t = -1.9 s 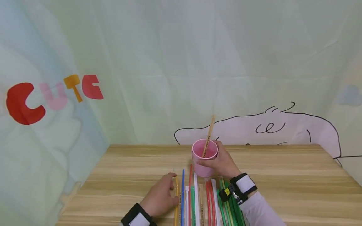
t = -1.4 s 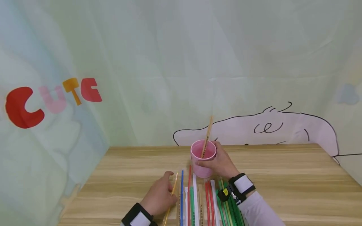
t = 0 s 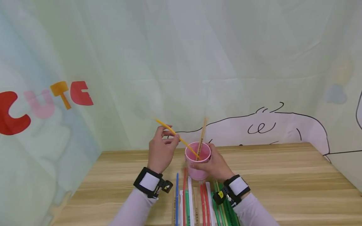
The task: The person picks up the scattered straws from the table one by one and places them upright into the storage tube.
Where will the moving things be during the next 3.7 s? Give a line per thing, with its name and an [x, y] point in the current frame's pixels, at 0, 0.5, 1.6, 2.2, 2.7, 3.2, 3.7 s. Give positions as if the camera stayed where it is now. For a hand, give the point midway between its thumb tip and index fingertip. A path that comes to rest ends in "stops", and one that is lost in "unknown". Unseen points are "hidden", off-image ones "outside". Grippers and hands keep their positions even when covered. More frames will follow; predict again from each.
orange straw: [178, 138] [183, 144] stops
left hand: [170, 130] [178, 144] [194, 154] stops
right hand: [189, 154] [190, 154] [192, 155] [193, 157] [214, 173] [225, 195] [225, 194]

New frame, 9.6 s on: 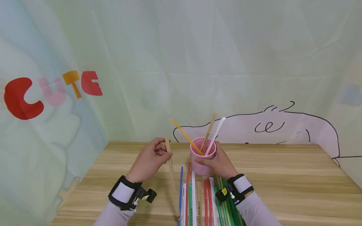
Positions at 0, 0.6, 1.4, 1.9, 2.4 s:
brown paper-wrapped straw: [172, 174] [175, 131] [188, 138] stops
left hand: [164, 146] [155, 117] [179, 138] [194, 147] [199, 149]

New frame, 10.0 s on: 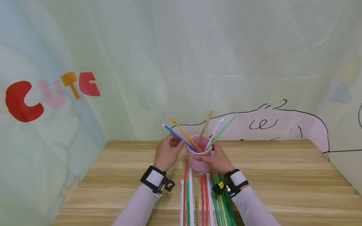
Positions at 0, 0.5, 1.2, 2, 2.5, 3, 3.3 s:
green paper-wrapped straw: [231, 208] [231, 208] [231, 208] [231, 208] [229, 203] [233, 199] [242, 188]
left hand: [177, 140] [187, 144] [197, 146] stops
right hand: [192, 147] [193, 147] [194, 149] [211, 162] [217, 191] [220, 186] [231, 164]

